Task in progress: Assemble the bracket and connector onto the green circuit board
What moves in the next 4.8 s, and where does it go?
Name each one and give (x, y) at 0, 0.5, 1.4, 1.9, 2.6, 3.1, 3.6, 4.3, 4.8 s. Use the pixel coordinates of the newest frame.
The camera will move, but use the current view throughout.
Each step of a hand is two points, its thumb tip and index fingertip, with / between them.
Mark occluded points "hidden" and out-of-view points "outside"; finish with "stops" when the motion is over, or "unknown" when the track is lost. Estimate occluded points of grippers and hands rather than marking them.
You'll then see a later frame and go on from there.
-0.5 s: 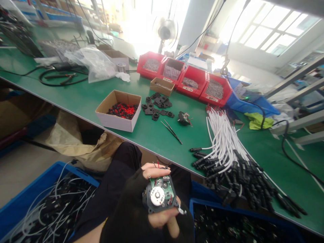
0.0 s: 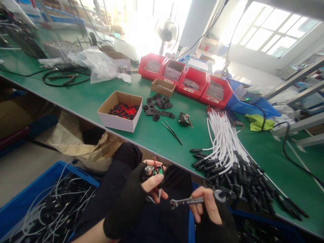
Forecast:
black housing with green circuit board: (154, 173) (155, 173) (153, 171) (152, 174) (154, 173) (152, 173) (155, 181) (154, 187) (153, 173)
silver open-end wrench: (197, 200) (189, 213) (168, 213) (190, 195) (197, 210) hidden hidden hidden hidden
left hand: (165, 172)/(162, 168) (166, 170)/(161, 165) (164, 171)/(158, 162) (165, 173)/(160, 165) (163, 171)/(162, 166) (165, 173)/(159, 164) (167, 189)/(160, 166) (156, 173)/(161, 166) unknown
right hand: (206, 189)/(191, 195) (183, 210)/(175, 213) (172, 207)/(166, 207) (186, 186)/(176, 198) (195, 199)/(180, 208) unknown

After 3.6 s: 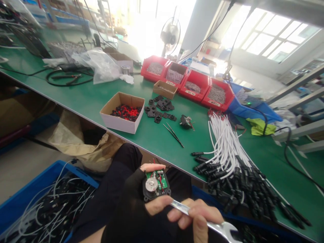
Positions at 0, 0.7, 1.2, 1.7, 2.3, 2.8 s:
black housing with green circuit board: (156, 184) (155, 191) (154, 176) (153, 166) (157, 178) (162, 192)
silver open-end wrench: hidden hidden hidden (167, 188) (179, 204) (183, 216)
left hand: (168, 193)/(162, 169) (158, 176)/(163, 169) unknown

